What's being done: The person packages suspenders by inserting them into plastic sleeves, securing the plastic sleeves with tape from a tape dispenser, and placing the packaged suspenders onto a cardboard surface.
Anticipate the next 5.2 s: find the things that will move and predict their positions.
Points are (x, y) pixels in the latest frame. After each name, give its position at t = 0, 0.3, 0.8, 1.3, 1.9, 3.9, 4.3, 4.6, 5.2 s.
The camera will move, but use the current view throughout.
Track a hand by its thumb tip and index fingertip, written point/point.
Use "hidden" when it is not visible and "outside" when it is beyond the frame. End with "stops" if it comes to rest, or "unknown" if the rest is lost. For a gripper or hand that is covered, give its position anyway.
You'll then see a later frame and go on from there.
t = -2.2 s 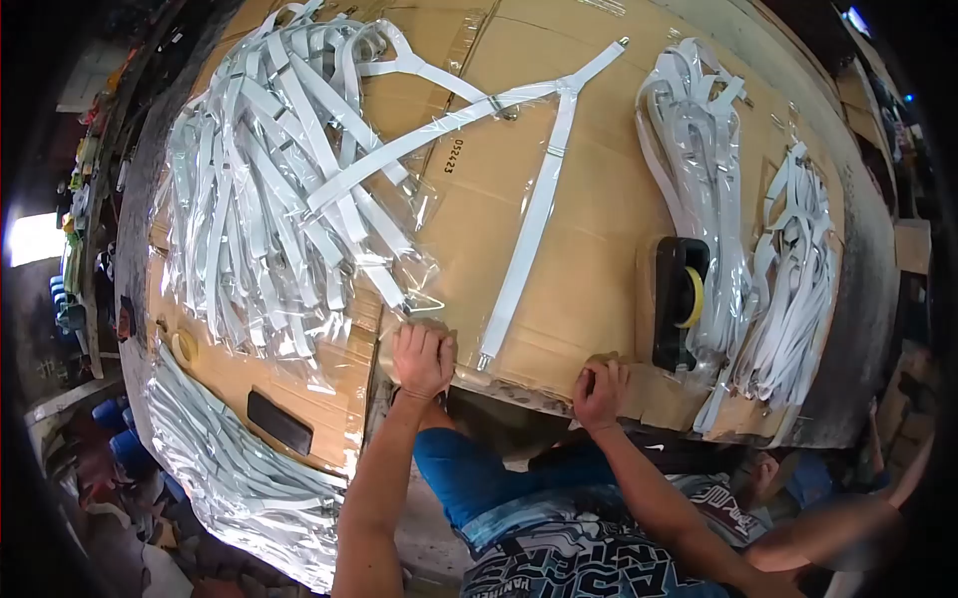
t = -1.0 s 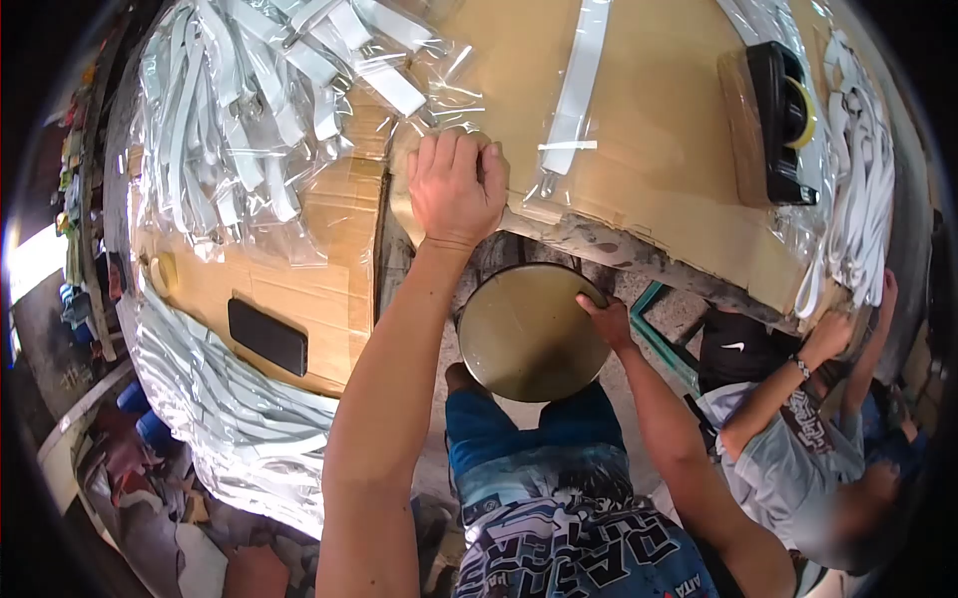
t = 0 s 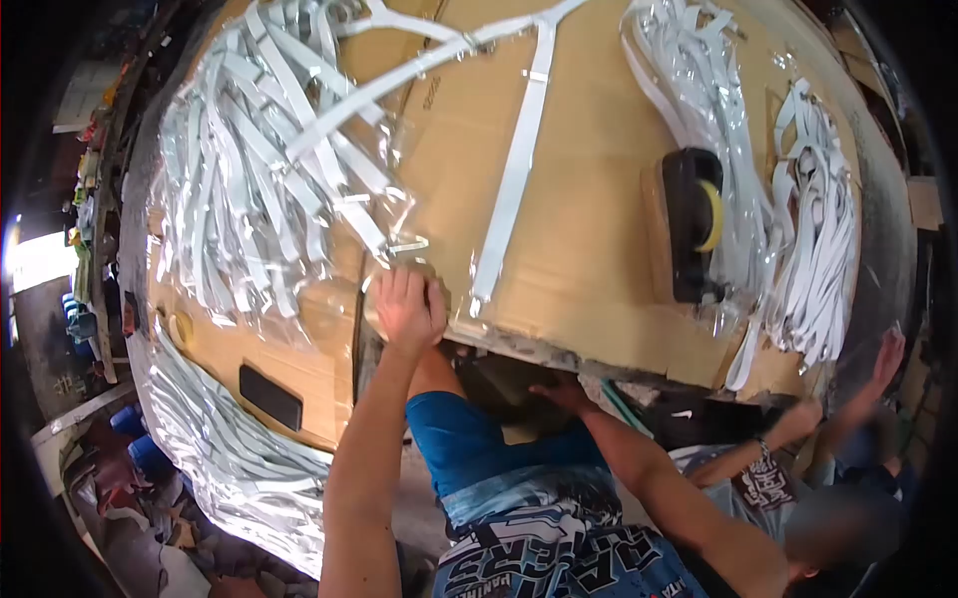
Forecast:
white Y-shaped suspenders in plastic sleeves: (534, 90) (534, 90) (534, 90) (534, 90) (548, 89) (122, 543) (85, 480) (141, 498) (225, 501)
left hand: (434, 280)/(429, 276) (434, 280)/(428, 276) (435, 286)/(422, 292) (449, 322)/(442, 316) (467, 365)/(453, 363) unknown
right hand: (532, 389)/(544, 360) (527, 385)/(544, 358) (562, 355)/(569, 354) (513, 280)/(521, 274) (524, 91)/(549, 93) unknown

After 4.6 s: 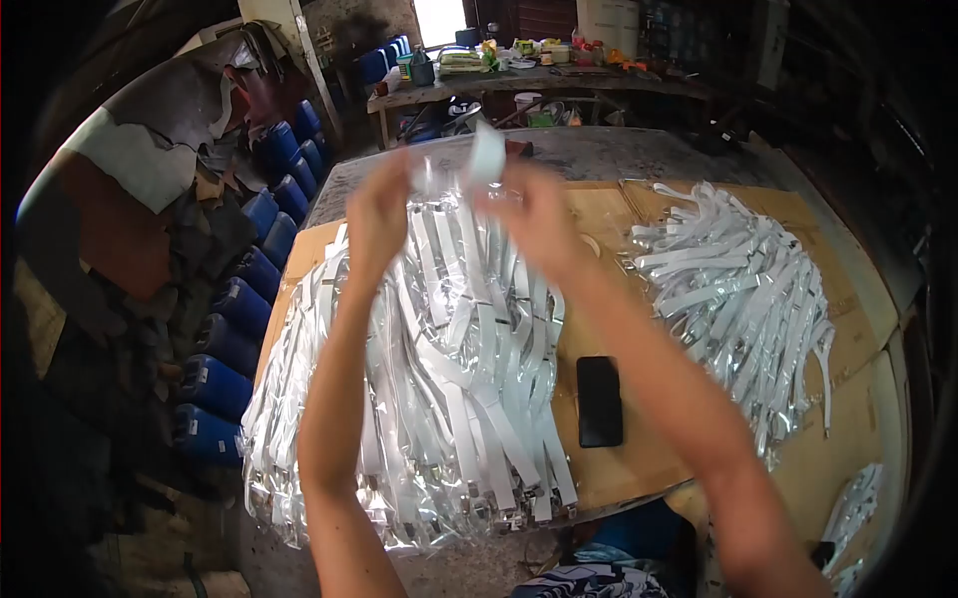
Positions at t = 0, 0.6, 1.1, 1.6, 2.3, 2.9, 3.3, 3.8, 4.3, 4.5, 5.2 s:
white Y-shaped suspenders in plastic sleeves: (476, 187) (457, 354) (468, 362) hidden hidden hidden hidden hidden hidden hidden hidden
white Y-shaped suspenders in plastic sleeves: hidden hidden hidden hidden hidden hidden hidden hidden (816, 310) (812, 317) (840, 459)
left hand: (403, 177)/(413, 157) (424, 345)/(419, 338) (468, 365)/(420, 338) (524, 342)/(470, 287) (773, 379)/(768, 365) (657, 538)/(650, 532) (583, 534)/(575, 530) (761, 353)/(755, 342) (748, 339)/(736, 327) (765, 316)/(759, 321) (733, 490)/(729, 490)
right hand: (472, 192)/(472, 175) (489, 405)/(469, 396) (533, 426)/(522, 407) (693, 504)/(694, 494) (776, 512)/(777, 511) (776, 500)/(776, 498) (778, 503)/(780, 503) (777, 494)/(776, 494) (776, 397)/(784, 399) (789, 381)/(793, 383) (770, 577)/(776, 573)

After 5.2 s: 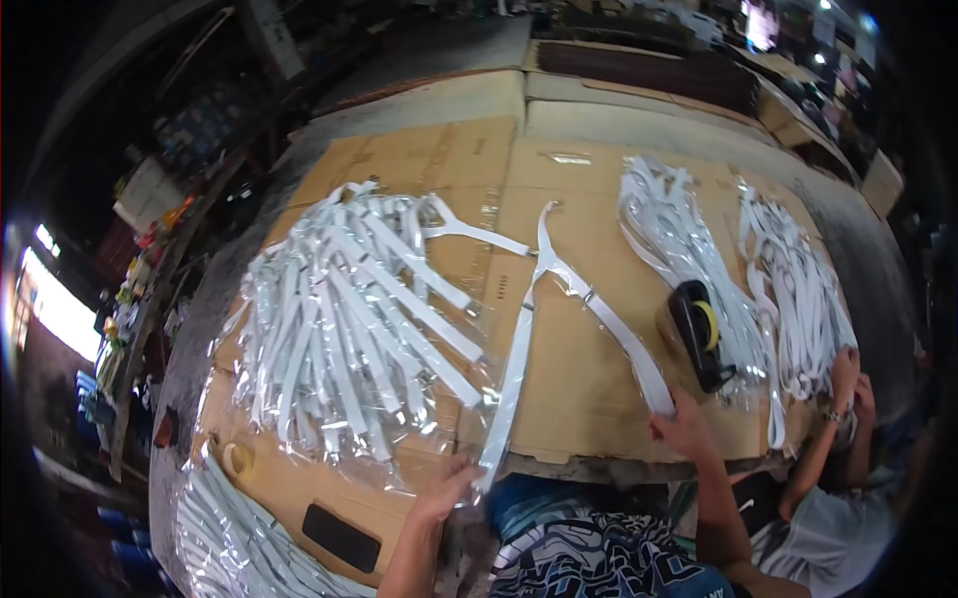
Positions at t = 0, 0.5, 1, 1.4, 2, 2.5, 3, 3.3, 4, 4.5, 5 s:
white Y-shaped suspenders in plastic sleeves: (551, 277) (588, 304) (584, 317) (586, 335) (588, 337) (566, 359) (584, 340) (618, 311) (600, 424) (593, 405) (557, 385)
left hand: (479, 466)/(483, 463) (521, 482)/(498, 457) (553, 429)/(538, 420) (537, 447)/(529, 439) (600, 377)/(570, 353) (561, 355)/(579, 360) (565, 332)/(618, 333) (575, 272)/(616, 292) (618, 448)/(615, 435) (612, 429)/(609, 419) (575, 405)/(571, 386)
right hand: (653, 418)/(656, 402) (672, 461)/(689, 435) (592, 315)/(600, 308) (592, 340)/(595, 332) (598, 340)/(599, 335) (592, 384)/(586, 360) (641, 366)/(633, 356) (685, 354)/(680, 348) (622, 413)/(621, 377) (689, 320)/(634, 323) (674, 518)/(681, 482)

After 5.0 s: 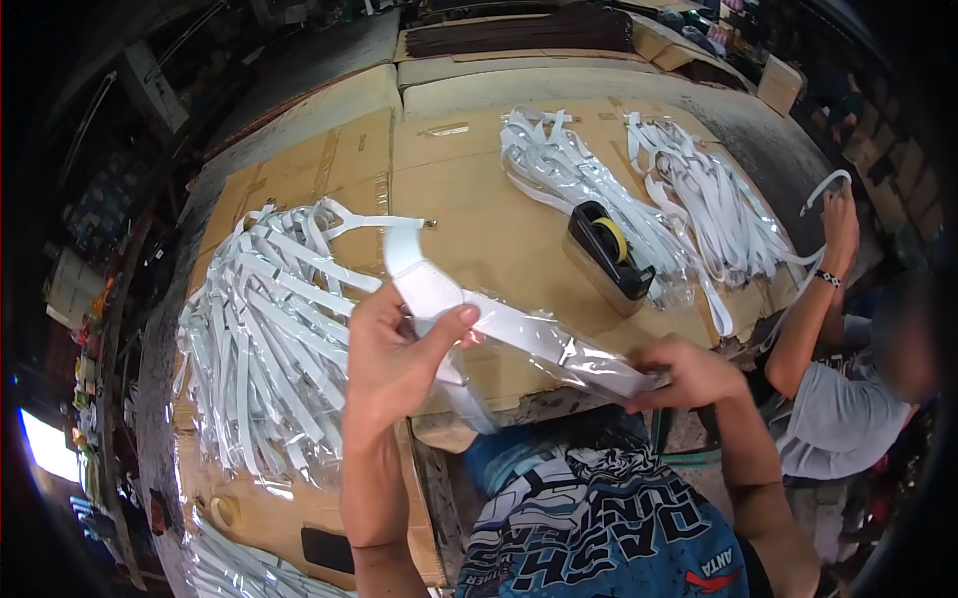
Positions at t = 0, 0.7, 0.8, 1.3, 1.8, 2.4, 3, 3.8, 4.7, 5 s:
white Y-shaped suspenders in plastic sleeves: (457, 309) (545, 337) (549, 338) (550, 328) (628, 244) (552, 327) (542, 346) stops
left hand: (469, 314)/(462, 300) (558, 351)/(555, 342) (563, 341)/(562, 324) (557, 322)/(539, 309) (537, 434)/(537, 426) (518, 434)/(495, 401) (534, 359)/(531, 354) (539, 349)/(530, 341) (549, 352)/(542, 344) (544, 352)/(543, 350)
right hand: (632, 415)/(625, 378) (593, 385)/(591, 346) (570, 372)/(566, 345) (544, 347)/(548, 349) (625, 229)/(625, 236) (545, 337)/(550, 344) (558, 361)/(548, 346) (574, 370)/(569, 377) (561, 337)/(556, 349) (556, 352)/(557, 354)

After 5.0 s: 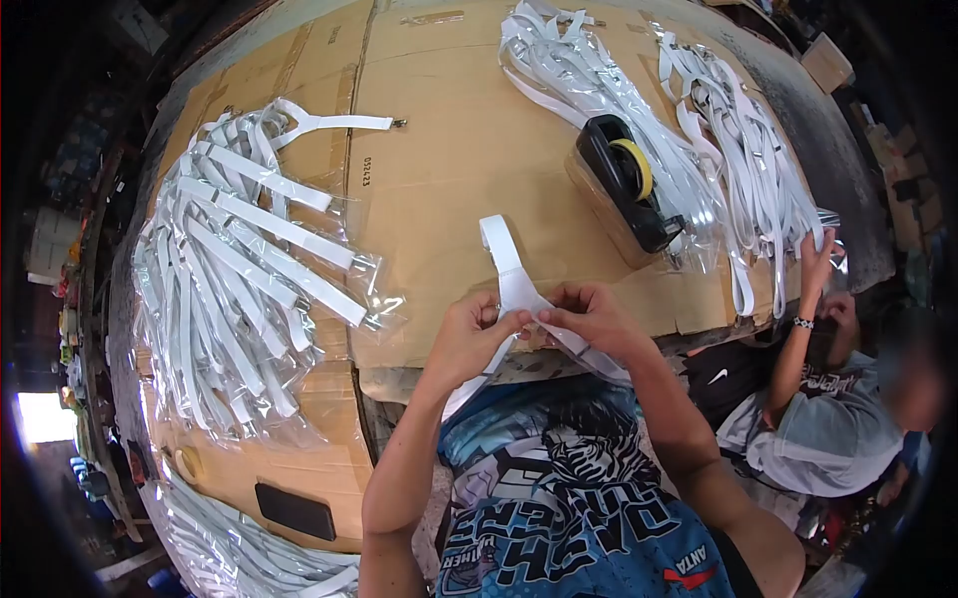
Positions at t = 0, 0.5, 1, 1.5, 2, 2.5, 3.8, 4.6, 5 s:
white Y-shaped suspenders in plastic sleeves: (519, 299) (520, 298) (518, 297) (510, 301) (512, 302) (518, 312) (538, 321) (519, 323) (519, 321)
left hand: (525, 314)/(524, 308) (504, 323)/(509, 325) (508, 333)/(506, 322) (512, 336)/(508, 325) (494, 317)/(498, 316) (505, 318)/(507, 312) (526, 330)/(520, 318) (507, 332)/(505, 323) (508, 331)/(505, 321)
right hand: (541, 314)/(542, 314) (542, 306)/(539, 309) (540, 304)/(539, 307) (532, 309)/(531, 314) (532, 310)/(533, 313) (533, 327)/(532, 328) (540, 343)/(530, 321) (541, 338)/(538, 338) (540, 331)/(536, 329)

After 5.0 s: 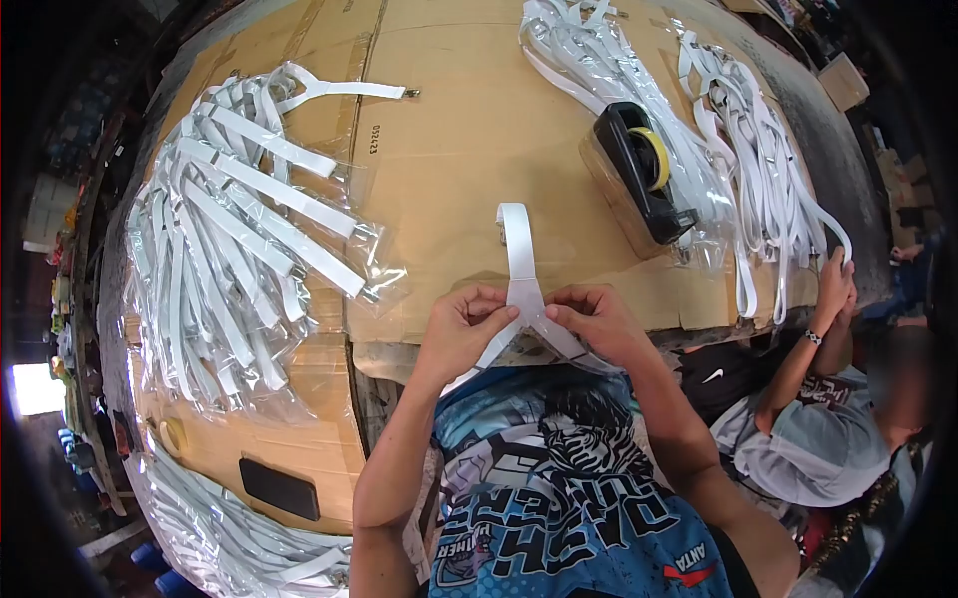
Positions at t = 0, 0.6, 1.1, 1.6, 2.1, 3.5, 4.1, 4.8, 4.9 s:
white Y-shaped suspenders in plastic sleeves: (525, 302) (527, 301) (526, 301) (525, 299) (529, 296) (520, 269) (525, 284) (522, 294) (522, 293)
left hand: (514, 311)/(512, 301) (515, 310)/(511, 301) (511, 312)/(513, 300) (510, 309)/(512, 302) (518, 294)/(514, 295) (514, 281)/(514, 277) (518, 298)/(517, 286) (517, 308)/(518, 285) (518, 306)/(514, 290)
right hand: (547, 313)/(542, 311) (547, 316)/(547, 308) (548, 325)/(545, 328) (546, 317)/(542, 313) (539, 318)/(537, 312) (524, 292)/(524, 289) (530, 304)/(537, 308) (527, 316)/(526, 313) (526, 318)/(525, 314)

